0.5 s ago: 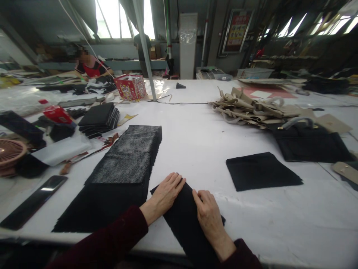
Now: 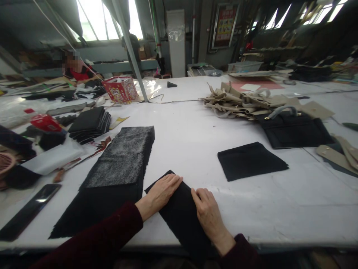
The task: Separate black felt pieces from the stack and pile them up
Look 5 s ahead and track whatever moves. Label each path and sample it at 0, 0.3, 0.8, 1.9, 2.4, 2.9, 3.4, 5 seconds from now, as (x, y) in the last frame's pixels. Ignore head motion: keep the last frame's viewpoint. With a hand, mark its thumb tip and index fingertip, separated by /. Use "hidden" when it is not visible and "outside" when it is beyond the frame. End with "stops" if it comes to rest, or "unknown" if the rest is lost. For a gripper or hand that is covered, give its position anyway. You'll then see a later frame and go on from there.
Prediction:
black felt piece: (182, 215) (188, 216) (194, 219) (206, 222) (209, 219) (209, 218) (200, 218) (254, 179)
left hand: (173, 188)/(185, 180) (174, 190)/(189, 184) (178, 194)/(194, 190) (185, 202)/(209, 200) (184, 202)/(211, 203) (184, 201)/(211, 203) (185, 205)/(204, 197) (218, 164)/(217, 158)
right hand: (198, 198)/(190, 189) (200, 201)/(194, 192) (206, 207)/(200, 197) (216, 216)/(212, 204) (221, 219)/(215, 207) (227, 226)/(220, 214) (211, 213)/(205, 196) (264, 198)/(248, 184)

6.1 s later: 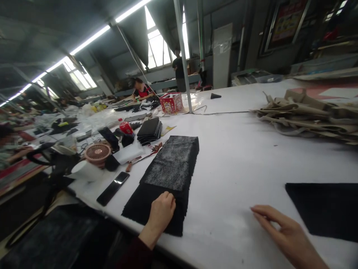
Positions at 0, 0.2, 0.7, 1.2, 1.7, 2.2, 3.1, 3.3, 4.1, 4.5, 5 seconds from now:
black felt piece: (154, 209) (152, 209) (148, 212) (143, 215) (240, 246) (230, 234) (228, 227) (228, 225) stops
right hand: (257, 219)/(254, 215) (205, 211)/(199, 211) (184, 203)/(177, 203) (198, 198)/(193, 203) (235, 205)/(235, 209) (236, 206)/(230, 195) (240, 206)/(233, 199) (238, 208)/(231, 198) stops

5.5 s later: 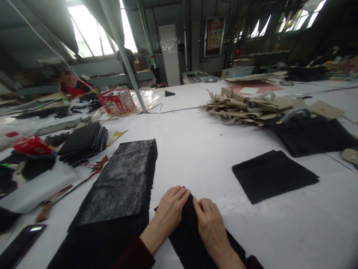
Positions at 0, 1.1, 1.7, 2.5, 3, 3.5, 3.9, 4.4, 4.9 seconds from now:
black felt piece: (194, 235) (205, 263) outside outside outside outside outside outside (227, 265)
left hand: (181, 200)/(191, 190) (187, 214)/(201, 201) (190, 219)/(210, 211) (196, 227)/(222, 223) (201, 231)/(228, 229) (205, 235)/(233, 234) (207, 238)/(240, 243) (210, 240)/(238, 240) (191, 227)/(212, 217)
right hand: (201, 210)/(193, 199) (215, 228)/(205, 214) (227, 239)/(216, 224) (242, 254)/(231, 236) (250, 260)/(238, 242) (258, 268)/(244, 248) outside/(248, 253) (264, 265)/(248, 238) outside/(245, 249)

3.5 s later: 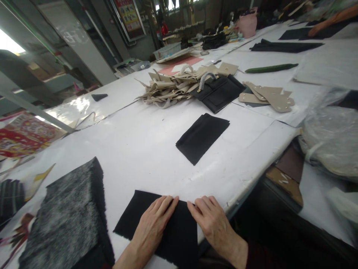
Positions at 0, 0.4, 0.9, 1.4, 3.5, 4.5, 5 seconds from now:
black felt piece: (166, 228) (166, 227) (165, 229) (167, 225) hidden (197, 137) (197, 137)
black felt piece: (92, 261) (92, 261) (92, 261) (92, 261) outside outside outside
left hand: (161, 215)/(180, 199) (163, 216)/(185, 202) (165, 216)/(183, 201) (148, 218)/(163, 197) (82, 267)/(82, 267) outside outside
right hand: (196, 211)/(187, 203) (198, 213)/(190, 205) (196, 207)/(182, 197) (199, 216)/(187, 204) unknown

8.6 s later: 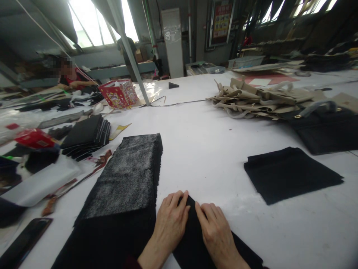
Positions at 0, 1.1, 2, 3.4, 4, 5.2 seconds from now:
black felt piece: (197, 242) (210, 261) outside outside outside outside
left hand: (186, 205)/(188, 191) (186, 219)/(199, 203) (193, 228)/(209, 213) (204, 238)/(228, 229) (211, 245)/(240, 239) (211, 247)/(247, 247)
right hand: (203, 216)/(195, 204) (220, 231)/(208, 217) (237, 250)/(223, 233) outside/(248, 249) outside/(257, 255) outside

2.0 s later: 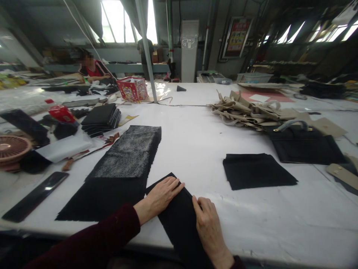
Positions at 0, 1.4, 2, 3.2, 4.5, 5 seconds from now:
black felt piece: (182, 219) (187, 221) (191, 222) (193, 222) (189, 208) (203, 207)
left hand: (173, 193)/(186, 185) (178, 200)/(197, 197) (182, 205)/(204, 204) (182, 206)/(207, 210) (182, 194)/(185, 194) unknown
right hand: (199, 208)/(192, 197) (211, 221)/(206, 209) (218, 227)/(211, 213) (229, 235)/(219, 219) (195, 214)/(199, 204) unknown

